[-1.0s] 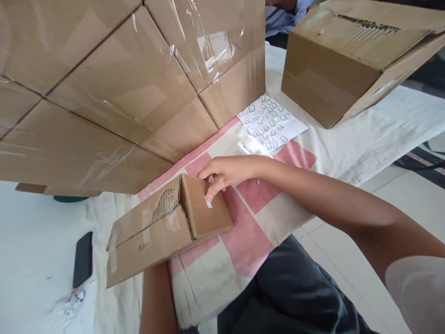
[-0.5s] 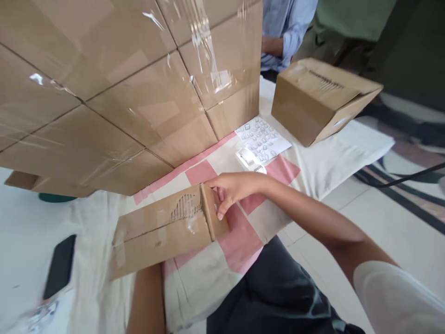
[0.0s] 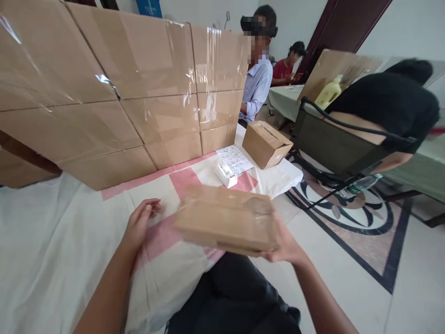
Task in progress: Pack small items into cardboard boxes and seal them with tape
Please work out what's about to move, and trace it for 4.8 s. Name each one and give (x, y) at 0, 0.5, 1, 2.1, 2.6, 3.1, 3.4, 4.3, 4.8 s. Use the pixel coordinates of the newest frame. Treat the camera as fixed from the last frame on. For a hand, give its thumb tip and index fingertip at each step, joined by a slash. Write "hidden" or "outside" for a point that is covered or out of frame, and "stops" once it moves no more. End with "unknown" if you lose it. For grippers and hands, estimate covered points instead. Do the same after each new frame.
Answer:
taped cardboard box with small white label: (226, 220) (289, 157) (263, 140) stops
cardboard box with notched flaps: (21, 162) (21, 162) (21, 162) (21, 162) (21, 162) (21, 145) (26, 142) outside outside
left hand: (153, 203)/(159, 202) (159, 206)/(164, 202) (164, 207)/(168, 209) outside (13, 171)/outside (14, 167)/outside (8, 169)/outside unknown
right hand: (260, 253)/(261, 205) (288, 177)/(306, 165) (248, 153)/(262, 150) (23, 193)/(43, 166) (20, 183)/(52, 159) (17, 170)/(40, 156) (27, 165)/(56, 154) outside unknown

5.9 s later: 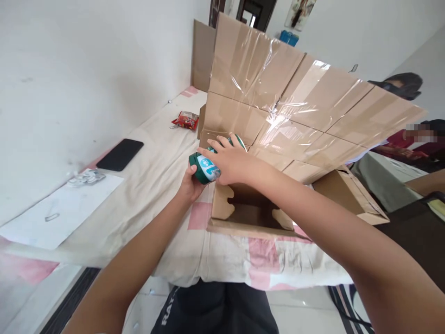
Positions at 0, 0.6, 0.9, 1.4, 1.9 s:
cardboard box with notched flaps: (250, 210) (250, 210) (250, 210) (250, 210) (233, 202)
green can with blue and white label: (214, 161) (219, 157) (300, 154) (257, 208) (282, 224)
left hand: (197, 164)/(201, 156) (189, 161)/(203, 155) (195, 163)/(205, 161) (206, 170)/(215, 166) (224, 176)/(225, 185)
right hand: (218, 179)/(198, 152) (230, 169)/(213, 139) (288, 197)/(305, 133) (270, 230)/(258, 183) (285, 242)/(288, 186)

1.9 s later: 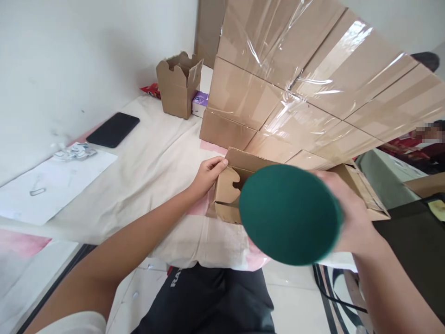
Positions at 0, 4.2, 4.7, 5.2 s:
cardboard box with notched flaps: (236, 188) (257, 206) stops
green can with blue and white label: (292, 215) (256, 204) stops
right hand: (290, 233)/(306, 173) (204, 280)/(194, 269) (212, 251)/(210, 240) outside

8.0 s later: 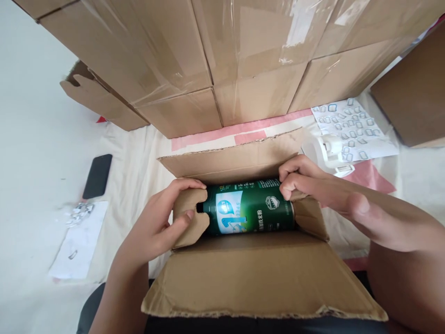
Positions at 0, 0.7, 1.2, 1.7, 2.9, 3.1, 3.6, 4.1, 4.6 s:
cardboard box with notched flaps: (254, 232) (256, 239) (249, 237) (249, 247) (227, 238) (225, 239) (223, 248) (218, 255) (229, 244)
left hand: (192, 207)/(202, 188) (202, 227)/(214, 218) (257, 224)/(267, 177) (217, 226)/(231, 201) (162, 282)/(177, 226) (162, 283)/(176, 225) (161, 284)/(180, 230) (152, 308)/(185, 232) (161, 304)/(188, 235)

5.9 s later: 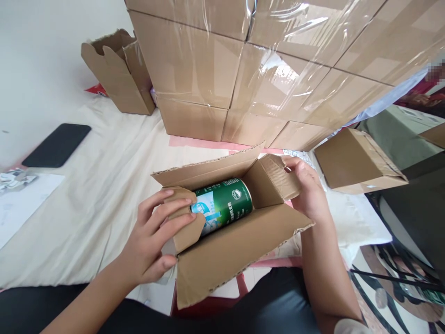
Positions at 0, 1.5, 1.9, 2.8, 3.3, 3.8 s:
cardboard box with notched flaps: (229, 218) (221, 204) (222, 202) (218, 199) (212, 203) (206, 207)
left hand: (174, 263)/(194, 217) (175, 228)/(178, 194) (195, 252)/(194, 208) (191, 236)/(191, 211) (185, 233)/(188, 206) (182, 237)/(183, 209)
right hand: (296, 162)/(282, 170) (264, 188)/(258, 164) (266, 186)/(250, 172) (304, 182)/(291, 156) (308, 176)/(300, 179) (304, 179)/(302, 179)

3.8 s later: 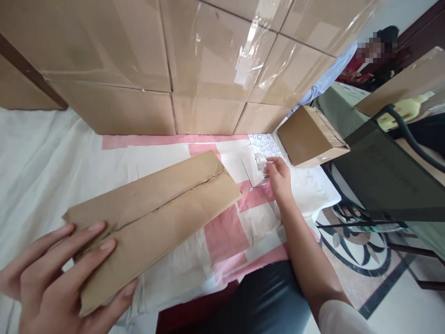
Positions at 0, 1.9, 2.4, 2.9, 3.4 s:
left hand: (130, 267)/(106, 242) (130, 272)/(107, 242) (130, 272)/(108, 241) (133, 268)/(110, 241) (134, 267)/(114, 239)
right hand: (268, 162)/(267, 162) (272, 167)/(267, 164) (269, 168)/(260, 160) (252, 175)/(260, 158) (252, 172)/(259, 156)

